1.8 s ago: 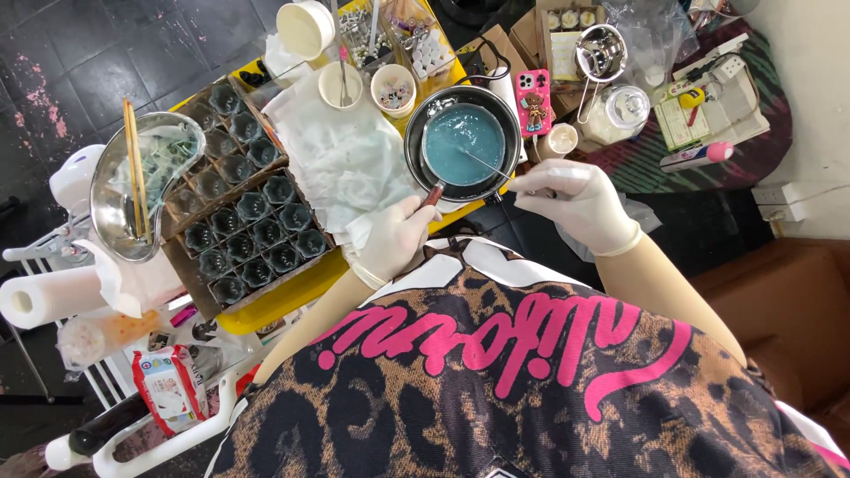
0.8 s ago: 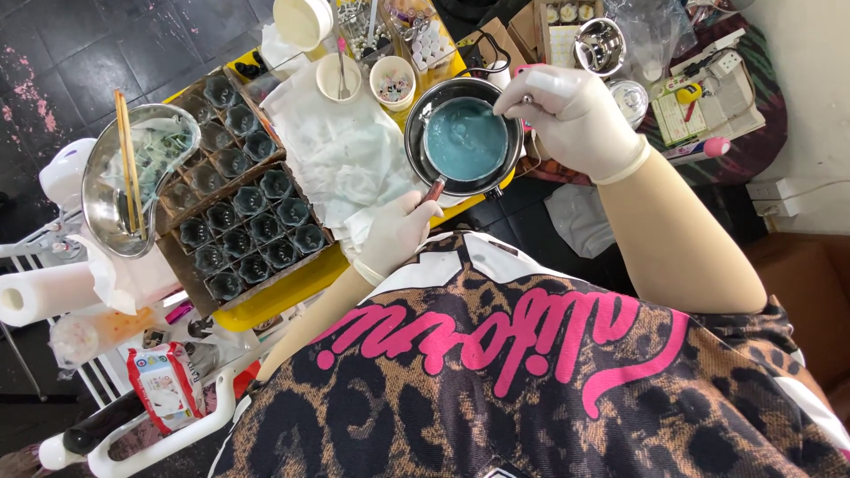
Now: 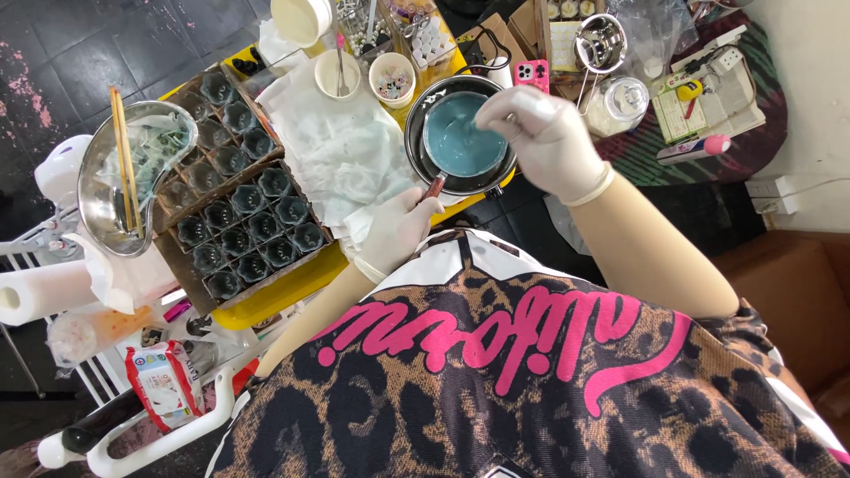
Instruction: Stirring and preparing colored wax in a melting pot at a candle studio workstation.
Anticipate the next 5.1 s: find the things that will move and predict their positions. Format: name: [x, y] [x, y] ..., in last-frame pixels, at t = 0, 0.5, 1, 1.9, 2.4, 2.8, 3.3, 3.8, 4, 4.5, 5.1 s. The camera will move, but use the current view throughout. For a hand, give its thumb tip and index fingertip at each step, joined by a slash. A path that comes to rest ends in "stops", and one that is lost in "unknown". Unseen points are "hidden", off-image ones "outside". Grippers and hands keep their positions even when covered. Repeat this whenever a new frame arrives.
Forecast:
long thin metal stirring spoon: [483, 123] [490, 171] [503, 112] [507, 141] [496, 144] [498, 156] [512, 132] [480, 134] [500, 117] [479, 150] [490, 159]
right hand: [490, 126]/[486, 124] [496, 171]/[495, 166] [508, 114]/[504, 111] [517, 139]/[509, 139] [501, 142]/[493, 141] [504, 152]/[496, 155] [525, 133]/[516, 131] [488, 136]/[481, 137] [507, 119]/[498, 118] [487, 150]/[479, 152] [499, 154]/[488, 155]

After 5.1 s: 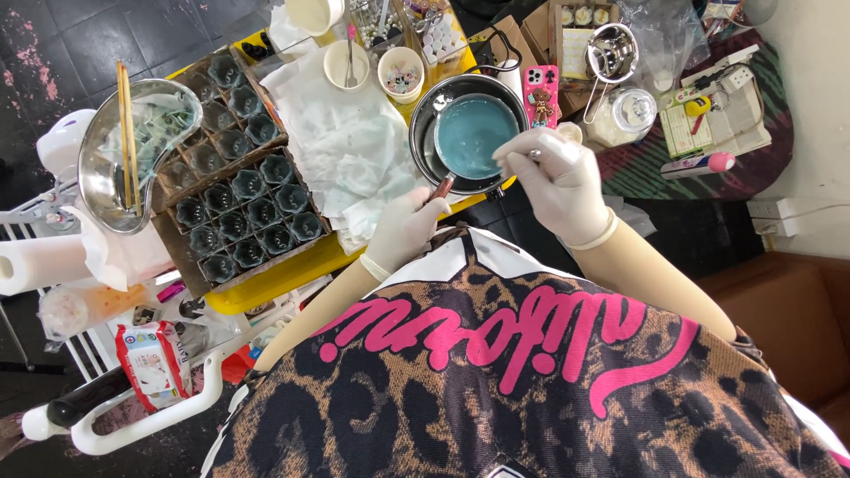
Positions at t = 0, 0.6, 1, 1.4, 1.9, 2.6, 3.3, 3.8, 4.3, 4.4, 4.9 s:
long thin metal stirring spoon: [505, 158] [513, 133] [499, 155] [514, 138] [500, 149] [549, 110] [549, 112] [571, 100] [566, 103] [583, 98] [546, 115]
left hand: [441, 204]/[442, 212] [440, 206]/[440, 213] [438, 203]/[440, 212] [439, 203]/[442, 212] [440, 203]/[443, 210] [428, 194]/[437, 207] [426, 194]/[432, 210] [431, 196]/[434, 209] [433, 204]/[436, 213] [432, 197]/[438, 210] [431, 197]/[435, 212]
right hand: [514, 154]/[503, 154] [523, 136]/[516, 134] [507, 153]/[497, 155] [525, 135]/[515, 134] [507, 145]/[499, 148] [613, 85]/[601, 80] [604, 91]/[599, 79] [651, 66]/[645, 66] [646, 60]/[636, 60] [666, 54]/[656, 53] [612, 79]/[603, 68]

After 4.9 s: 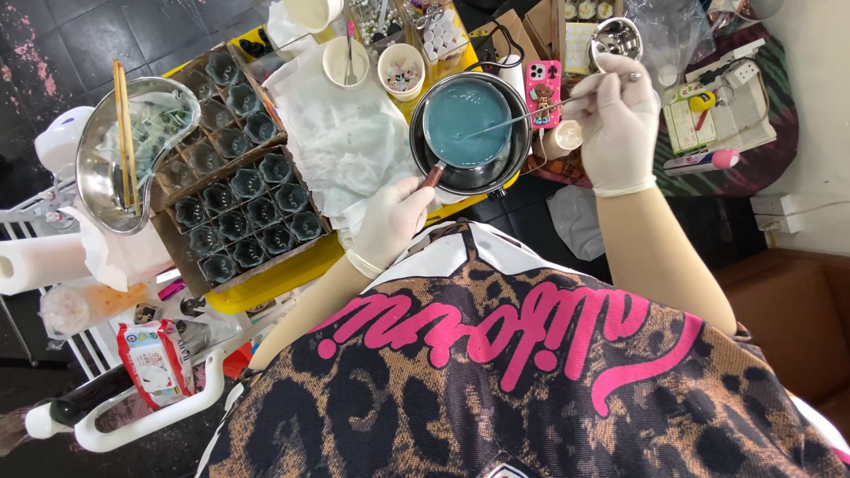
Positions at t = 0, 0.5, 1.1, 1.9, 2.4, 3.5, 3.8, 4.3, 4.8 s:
long thin metal stirring spoon: [545, 110] [581, 99] [615, 93] [553, 110] [526, 148] [513, 121] [496, 161] [515, 117] [500, 154]
right hand: [611, 74]/[603, 62] [665, 59]/[661, 39] [702, 52]/[694, 51] [592, 102]/[586, 105] [538, 144]/[529, 146] [531, 122]/[521, 115] [498, 161]/[492, 155] [516, 122]/[508, 114] [504, 158]/[495, 153]

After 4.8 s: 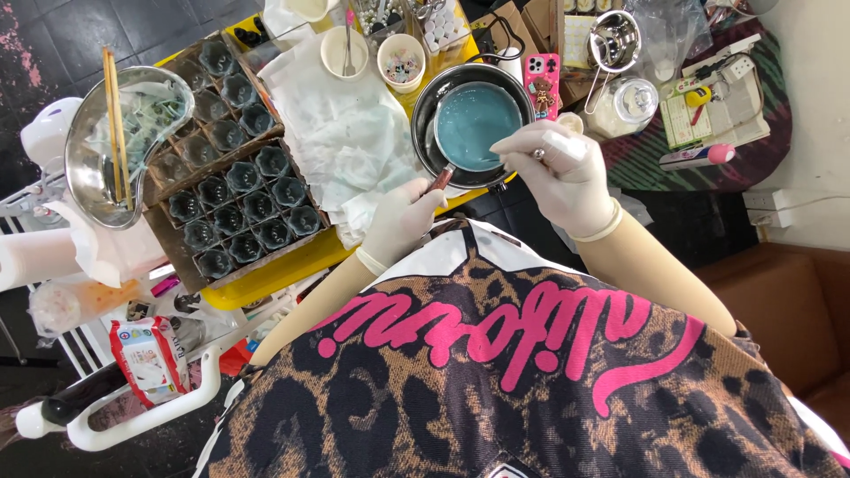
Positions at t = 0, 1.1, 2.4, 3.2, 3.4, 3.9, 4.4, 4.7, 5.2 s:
long thin metal stirring spoon: [505, 150] [501, 134] [535, 125] [510, 111] [515, 127] [497, 123] [492, 154] [501, 131] [477, 124]
right hand: [508, 155]/[500, 149] [506, 139]/[498, 138] [559, 126]/[547, 123] [518, 116]/[509, 110] [525, 135]/[516, 125] [501, 128]/[492, 122] [499, 157]/[489, 155] [510, 135]/[500, 130] [481, 129]/[471, 122]

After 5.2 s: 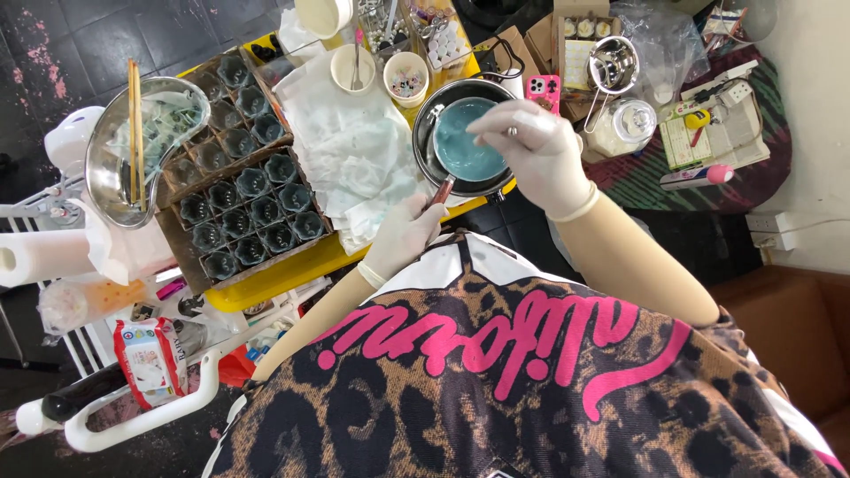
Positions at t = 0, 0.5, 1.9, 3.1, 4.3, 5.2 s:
long thin metal stirring spoon: [482, 133] [523, 112] [534, 145] [532, 134] [468, 144] [484, 136]
left hand: [440, 209]/[435, 223] [434, 204]/[436, 214] [443, 197]/[441, 211] [442, 193]/[444, 205] [420, 199]/[424, 209] [432, 205]/[433, 213]
right hand: [486, 137]/[476, 130] [532, 117]/[522, 109] [540, 149]/[528, 141] [538, 138]/[532, 129] [478, 152]/[465, 148] [490, 142]/[481, 135]

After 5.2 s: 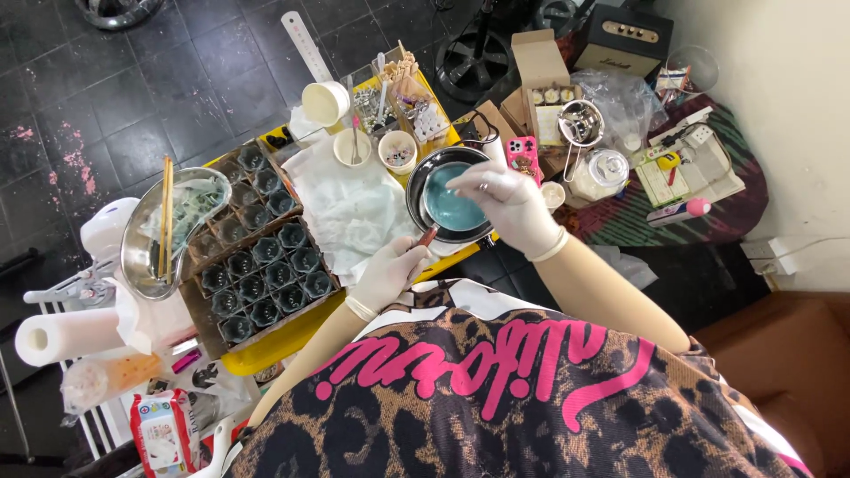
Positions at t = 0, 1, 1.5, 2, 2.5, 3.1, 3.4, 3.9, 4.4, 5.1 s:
long thin metal stirring spoon: [457, 187] [476, 179] [462, 184] [467, 195] [460, 188] [496, 182] [497, 197] [482, 198] [470, 204] [468, 191]
right hand: [463, 191]/[453, 186] [484, 187]/[475, 177] [473, 191]/[462, 187] [476, 203]/[466, 196] [470, 191]/[458, 189] [512, 178]/[500, 174] [514, 186]/[501, 185] [499, 187]/[485, 186] [476, 208]/[465, 203] [478, 197]/[465, 194]

